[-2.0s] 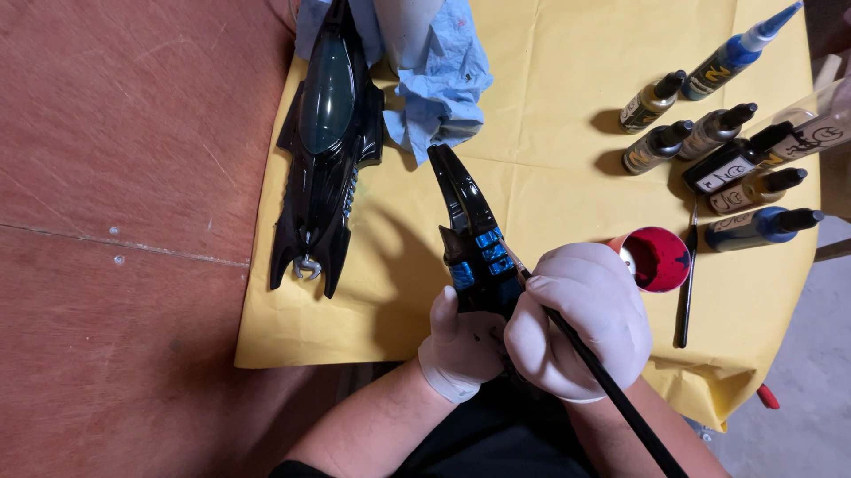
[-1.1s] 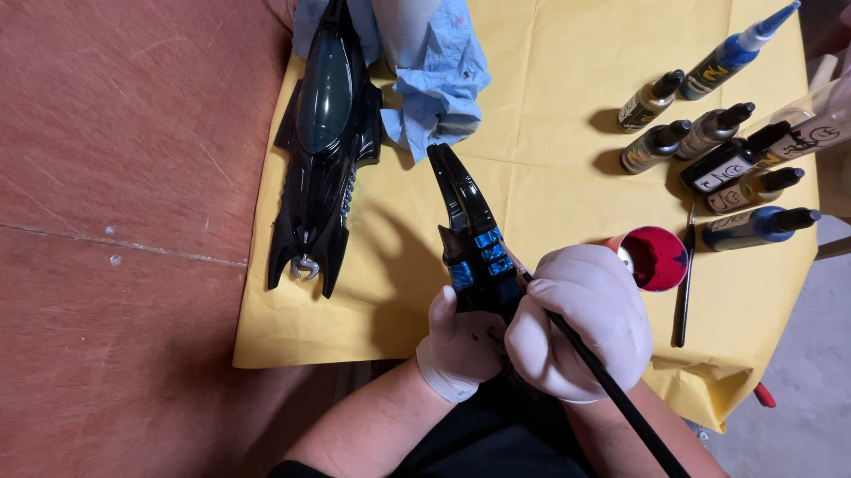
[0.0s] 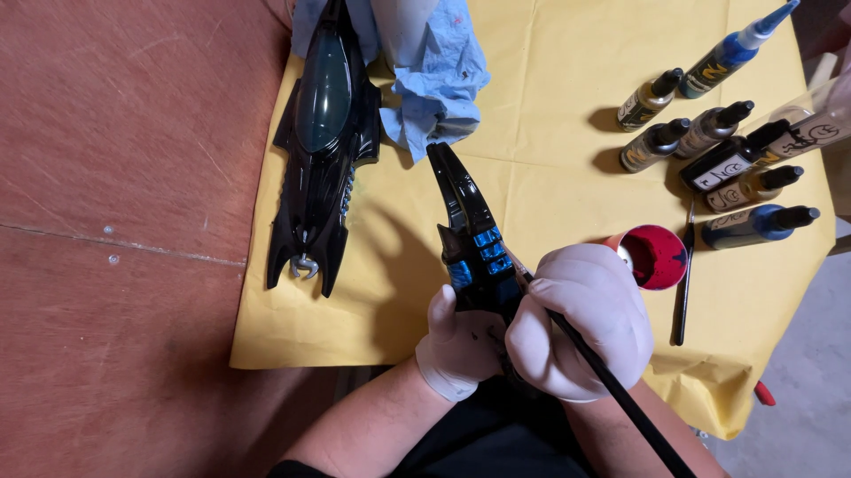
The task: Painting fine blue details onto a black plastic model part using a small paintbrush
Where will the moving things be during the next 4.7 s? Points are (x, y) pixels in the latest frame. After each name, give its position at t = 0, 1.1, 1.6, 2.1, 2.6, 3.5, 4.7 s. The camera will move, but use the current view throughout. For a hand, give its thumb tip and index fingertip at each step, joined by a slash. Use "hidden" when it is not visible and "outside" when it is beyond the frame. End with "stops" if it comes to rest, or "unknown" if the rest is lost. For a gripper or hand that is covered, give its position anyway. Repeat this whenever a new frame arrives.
black pronged model part with blue details: (492, 279) (490, 277) (482, 272) (481, 277) (481, 272) (490, 271) (498, 375)
long black fine-tipped paintbrush: (601, 370) (607, 371) outside (721, 294) (738, 302) (674, 336) (734, 320)
left hand: (447, 290)/(522, 306) (447, 291)/(513, 333) (446, 285)/(518, 285) (458, 286)/(524, 289) (450, 286)/(519, 287) (452, 291)/(536, 307) (452, 339)/(521, 409)
right hand: (535, 290)/(544, 288) (539, 295)/(551, 292) (766, 303)/(777, 293) (679, 273)/(676, 263) (677, 281)/(678, 270) (606, 303)/(623, 296) (642, 340)/(639, 340)

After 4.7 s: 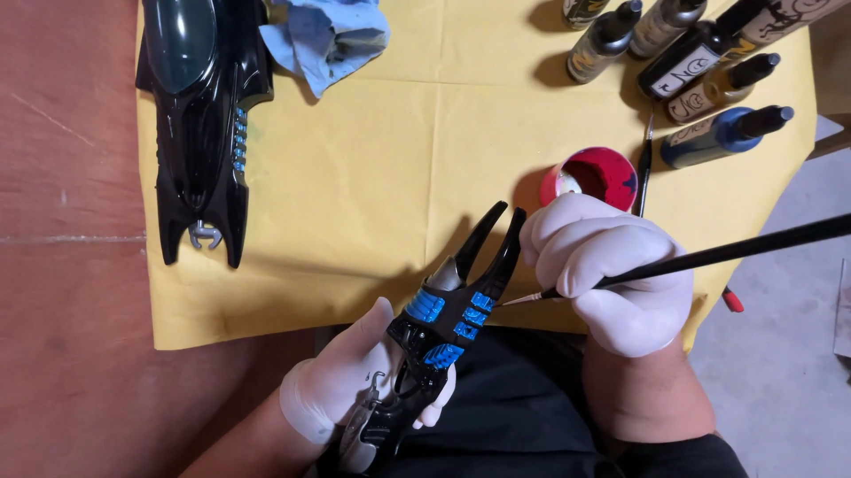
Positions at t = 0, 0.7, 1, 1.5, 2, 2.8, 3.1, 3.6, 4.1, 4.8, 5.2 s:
long black fine-tipped paintbrush: (678, 264) (659, 252) (657, 249) (654, 250) (651, 250) (653, 252) (666, 233) (655, 247) (645, 257) (639, 261) (638, 262)
left hand: (382, 302)/(463, 367) (386, 297)/(465, 360) (385, 295)/(462, 364) (384, 295)/(470, 342) (384, 296)/(459, 366) (385, 296)/(462, 344) (386, 297)/(468, 341) (384, 295)/(461, 358) (383, 294)/(458, 360) stops
right hand: (572, 295)/(572, 294) (560, 283)/(559, 281) (558, 279)/(557, 279) (554, 280)/(552, 279) (552, 281)/(553, 280) (554, 279)/(553, 280) (572, 272)/(567, 267) (560, 286)/(555, 281) (549, 294)/(546, 291) (542, 291)/(542, 294) (541, 290)/(541, 293)

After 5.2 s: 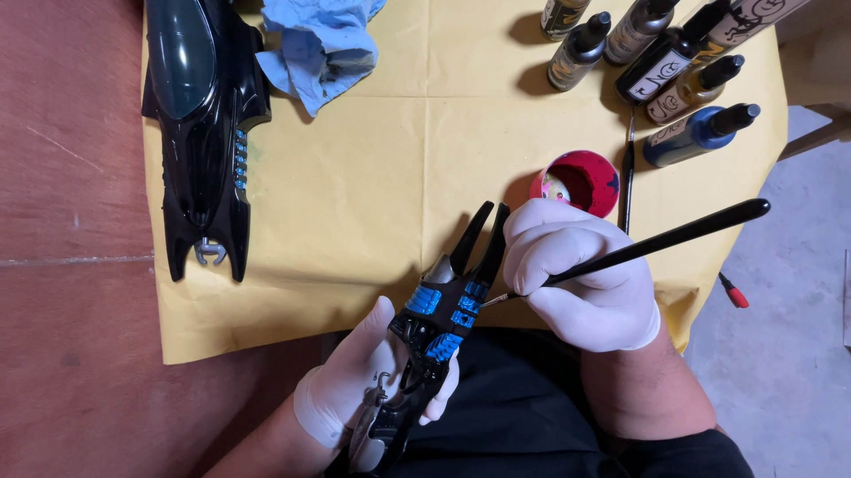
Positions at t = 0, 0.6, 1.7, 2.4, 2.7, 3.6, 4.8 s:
black pronged model part with blue details: (436, 329) (436, 329) (433, 326) (367, 223) (370, 212) (376, 219) (429, 251)
long black fine-tipped paintbrush: (616, 256) (624, 252) (665, 253) (662, 237) (638, 231) (715, 279) (511, 331)
left hand: (382, 300)/(453, 365) (383, 301)/(452, 368) (381, 299)/(457, 354) (324, 246)/(414, 230) (335, 235)/(416, 223) (339, 243)/(421, 221) (390, 274)/(459, 243)
right hand: (526, 288)/(527, 291) (532, 289)/(532, 289) (583, 287)/(577, 272) (605, 209)/(600, 206) (597, 209)/(594, 198) (665, 266)/(668, 246) (472, 303)/(488, 296)

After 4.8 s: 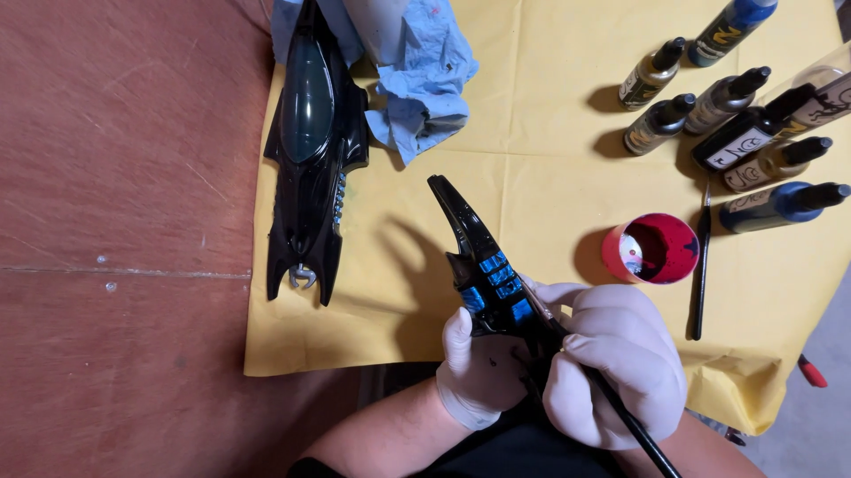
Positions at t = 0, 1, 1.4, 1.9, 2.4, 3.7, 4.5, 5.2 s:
long black fine-tipped paintbrush: (601, 382) (596, 385) (598, 387) (599, 388) (600, 388) (618, 391) stops

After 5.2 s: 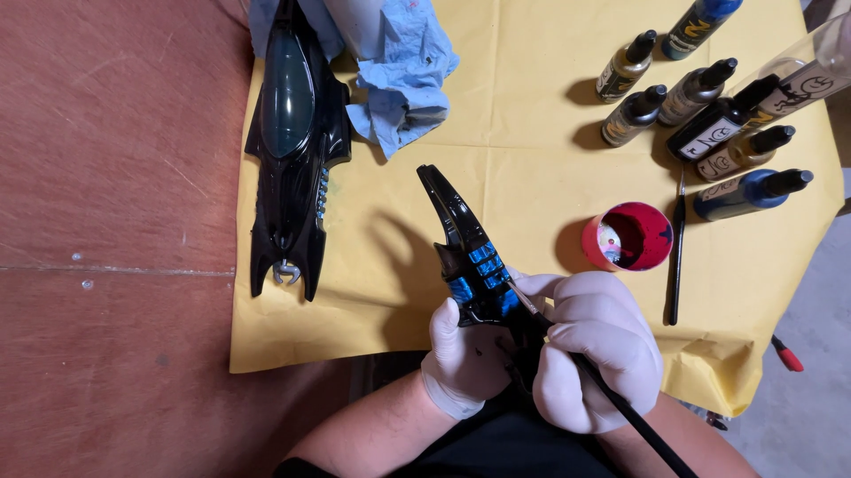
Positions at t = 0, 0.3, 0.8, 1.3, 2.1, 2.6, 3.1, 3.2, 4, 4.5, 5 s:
black pronged model part with blue details: (488, 285) (489, 283) (466, 261) (460, 257) (479, 312) (486, 344) (495, 344) stops
long black fine-tipped paintbrush: (598, 381) (629, 390) (767, 301) (706, 280) (712, 311) (691, 291) (705, 299) (699, 300) (688, 300) stops
left hand: (450, 303)/(519, 281) (450, 302)/(521, 288) (420, 270)/(497, 275) (418, 254)/(494, 273) (421, 280)/(498, 269) (438, 303)/(503, 373) (449, 304)/(531, 348) (448, 303)/(531, 353) (451, 304)/(516, 379) stops
right hand: (556, 337)/(563, 335) (582, 356)/(593, 343) (699, 273)/(706, 267) (656, 253)/(656, 248) (677, 333)/(689, 295) (629, 326)/(629, 307) (606, 324)/(614, 321) (600, 324)/(610, 324) (593, 321)/(602, 325) stops

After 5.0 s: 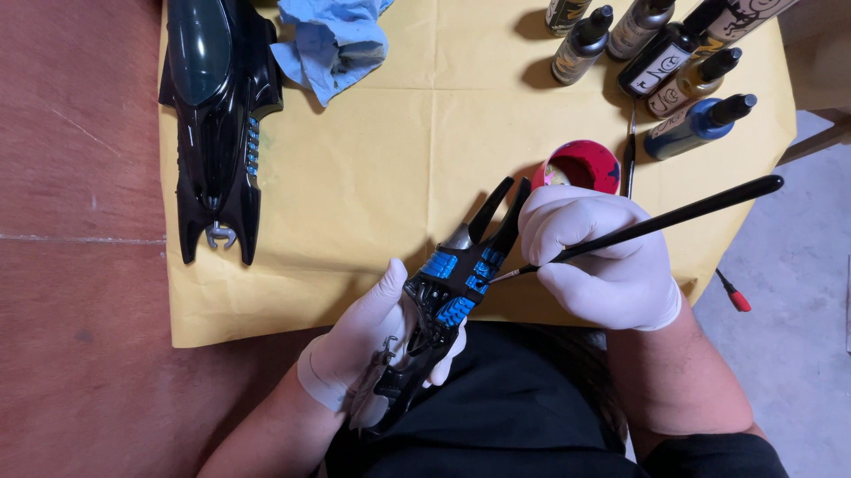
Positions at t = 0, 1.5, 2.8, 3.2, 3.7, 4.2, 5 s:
black pronged model part with blue details: (445, 299) (445, 298) (377, 240) (422, 192) (418, 179) (420, 192) (454, 261)
long black fine-tipped paintbrush: (626, 235) (636, 221) (759, 261) (681, 222) (653, 216) (682, 286) (554, 365)
left hand: (396, 258)/(466, 331) (395, 258)/(464, 328) (322, 244)/(413, 250) (386, 194)/(452, 226) (379, 183)/(456, 206) (370, 203)/(460, 200) (411, 285)/(499, 269)
right hand: (535, 262)/(544, 266) (550, 257)/(555, 253) (683, 247)/(694, 222) (628, 208)/(629, 202) (600, 198)/(602, 184) (670, 319)/(668, 295) (513, 322)/(523, 318)

